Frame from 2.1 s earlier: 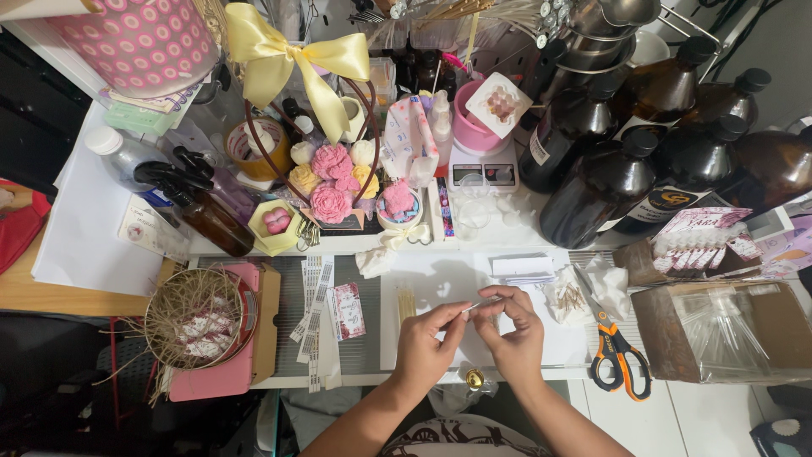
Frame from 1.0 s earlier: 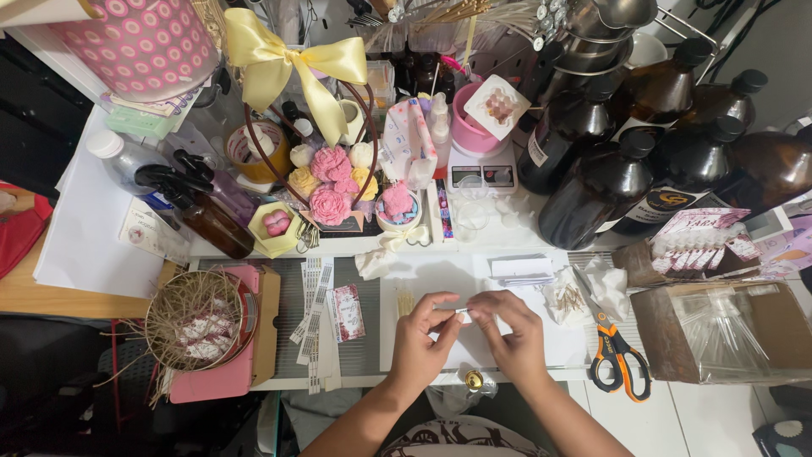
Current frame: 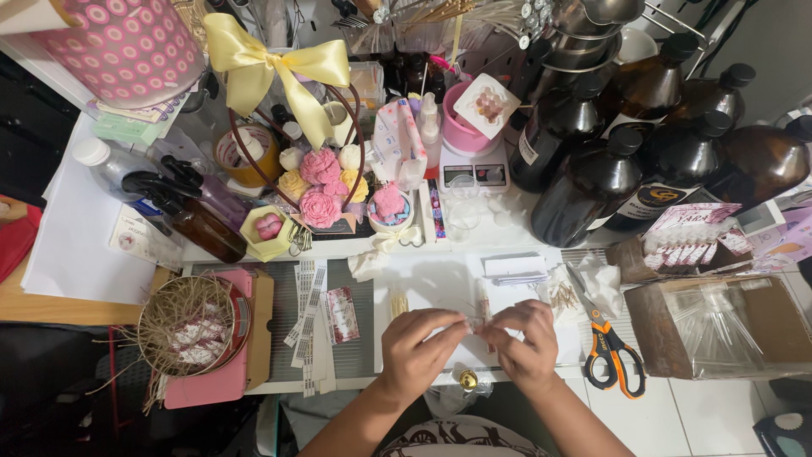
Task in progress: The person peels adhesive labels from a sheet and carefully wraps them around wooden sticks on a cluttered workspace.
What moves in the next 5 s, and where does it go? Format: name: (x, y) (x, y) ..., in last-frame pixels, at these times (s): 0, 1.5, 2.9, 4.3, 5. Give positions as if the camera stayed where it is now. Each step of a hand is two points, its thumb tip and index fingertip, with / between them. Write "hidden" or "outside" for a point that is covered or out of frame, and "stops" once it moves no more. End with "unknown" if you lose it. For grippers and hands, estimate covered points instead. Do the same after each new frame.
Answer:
slim pink-patterned stick in clear wrapper: (490, 333) (487, 336) (458, 324) (451, 328) (444, 335)
small white and pink label with thin string: (472, 325) (463, 324) (449, 308) stops
left hand: (464, 332)/(463, 324) (461, 316)/(456, 316) (443, 301)/(446, 298) (454, 317)/(447, 298) (451, 317)/(443, 296)
right hand: (485, 332)/(483, 331) (480, 327)/(479, 303) (459, 334)/(466, 320) (464, 313)/(465, 299) (475, 312)/(456, 306)

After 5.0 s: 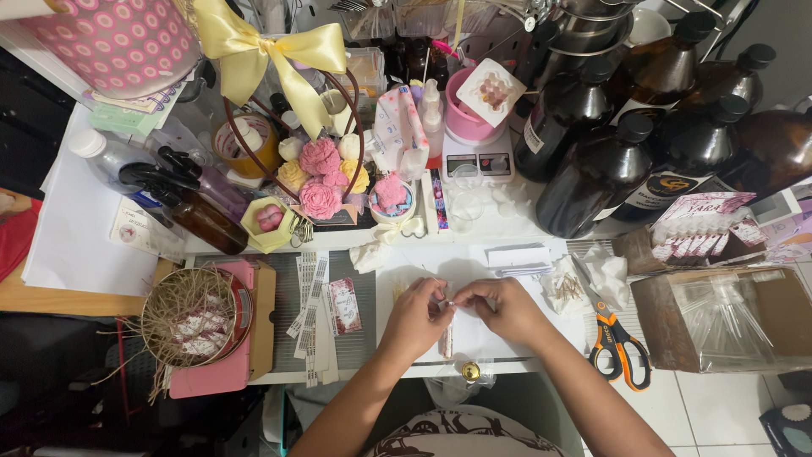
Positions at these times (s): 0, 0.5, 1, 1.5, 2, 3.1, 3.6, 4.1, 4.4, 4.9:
left hand: (454, 309)/(445, 288) (444, 298)/(445, 290) (444, 295)/(442, 291) (441, 296)/(439, 295) (437, 296)/(435, 293) (430, 293)/(427, 290) (433, 295)/(430, 291) stops
right hand: (478, 304)/(459, 298) (466, 313)/(458, 303) (448, 317)/(460, 302) (445, 316)/(458, 298) (442, 321)/(454, 294) (440, 331)/(458, 289) (443, 330)/(459, 291) (451, 314)/(463, 281) (468, 299)/(469, 292) (462, 306)/(451, 302)

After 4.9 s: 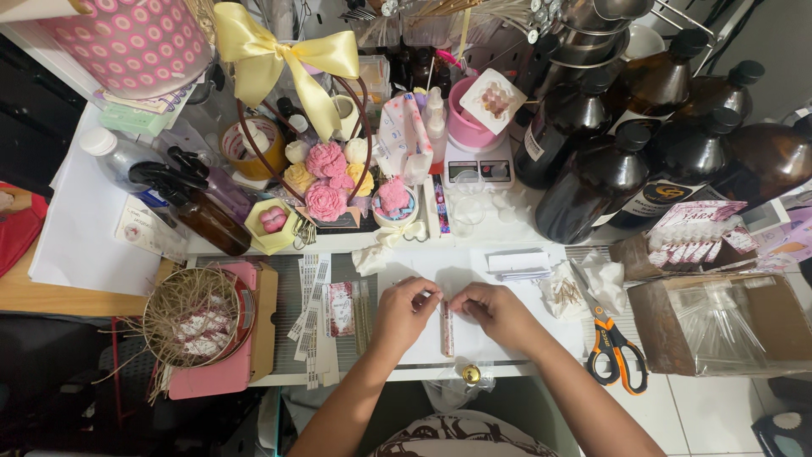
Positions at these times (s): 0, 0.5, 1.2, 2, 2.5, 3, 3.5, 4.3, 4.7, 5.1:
right hand: (464, 308)/(453, 305) (458, 304)/(453, 297) (456, 299)/(458, 293) (454, 303)/(467, 281) (452, 301)/(460, 288) (455, 299)/(455, 292) stops

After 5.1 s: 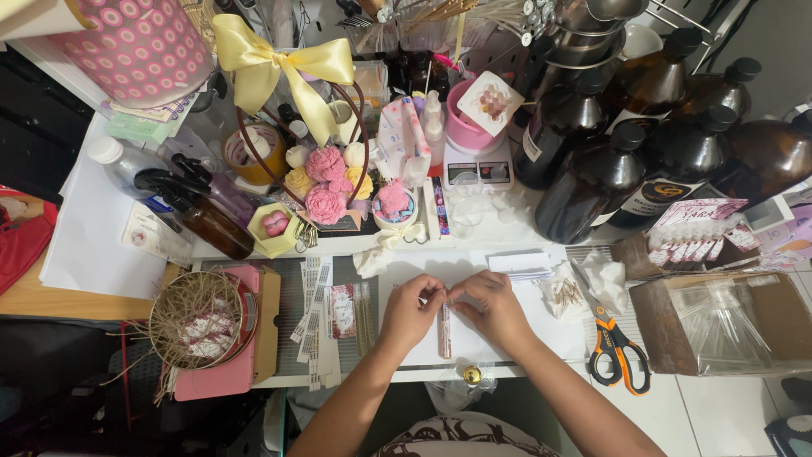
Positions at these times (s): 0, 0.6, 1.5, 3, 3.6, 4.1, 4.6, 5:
left hand: (444, 292)/(442, 291) (445, 293)/(443, 291) (445, 292)/(444, 292) (427, 297)/(425, 298) (425, 292)/(425, 295) (427, 290)/(426, 295) (428, 294)/(425, 298) (429, 296)/(425, 299)
right hand: (454, 309)/(454, 297) (455, 308)/(454, 298) (452, 307)/(456, 295) (475, 307)/(474, 300) (472, 309)/(474, 307) (464, 302)/(467, 304) stops

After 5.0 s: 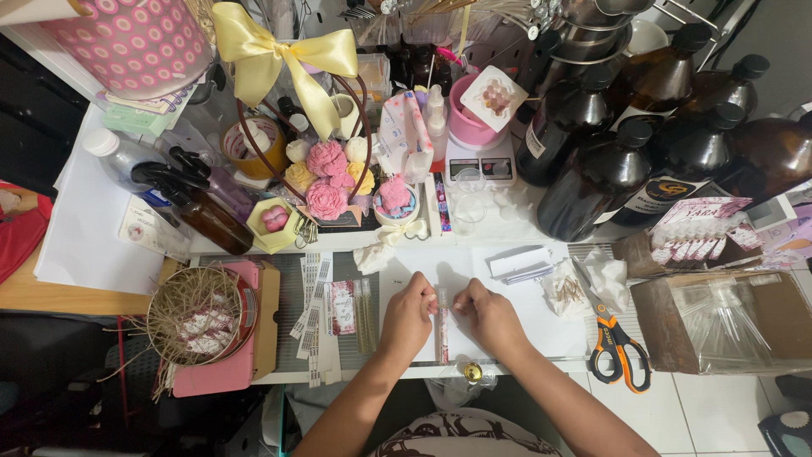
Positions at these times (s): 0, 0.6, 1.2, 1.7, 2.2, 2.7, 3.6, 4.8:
right hand: (467, 304)/(469, 299) (463, 299)/(468, 298) (462, 296)/(464, 295) (464, 303)/(469, 289) (441, 342)/(460, 314) (443, 340)/(459, 315) (460, 309)/(459, 298) (452, 306)/(451, 302)

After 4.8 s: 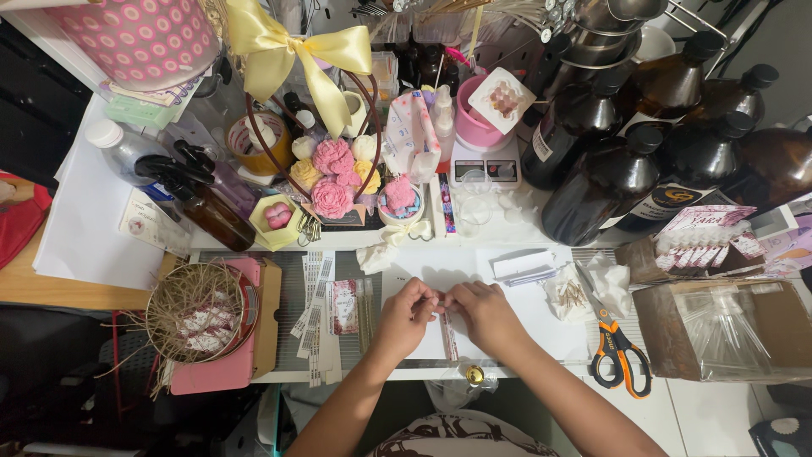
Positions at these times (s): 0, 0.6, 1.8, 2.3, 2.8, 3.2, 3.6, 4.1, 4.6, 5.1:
left hand: (436, 298)/(431, 299) (434, 299)/(429, 300) (431, 298)/(428, 300) (421, 309)/(428, 302) (437, 300)/(434, 300) (434, 300)/(430, 300) (436, 301)/(430, 302) (434, 303)/(430, 301) (434, 306)/(432, 304) (440, 310)/(435, 296)

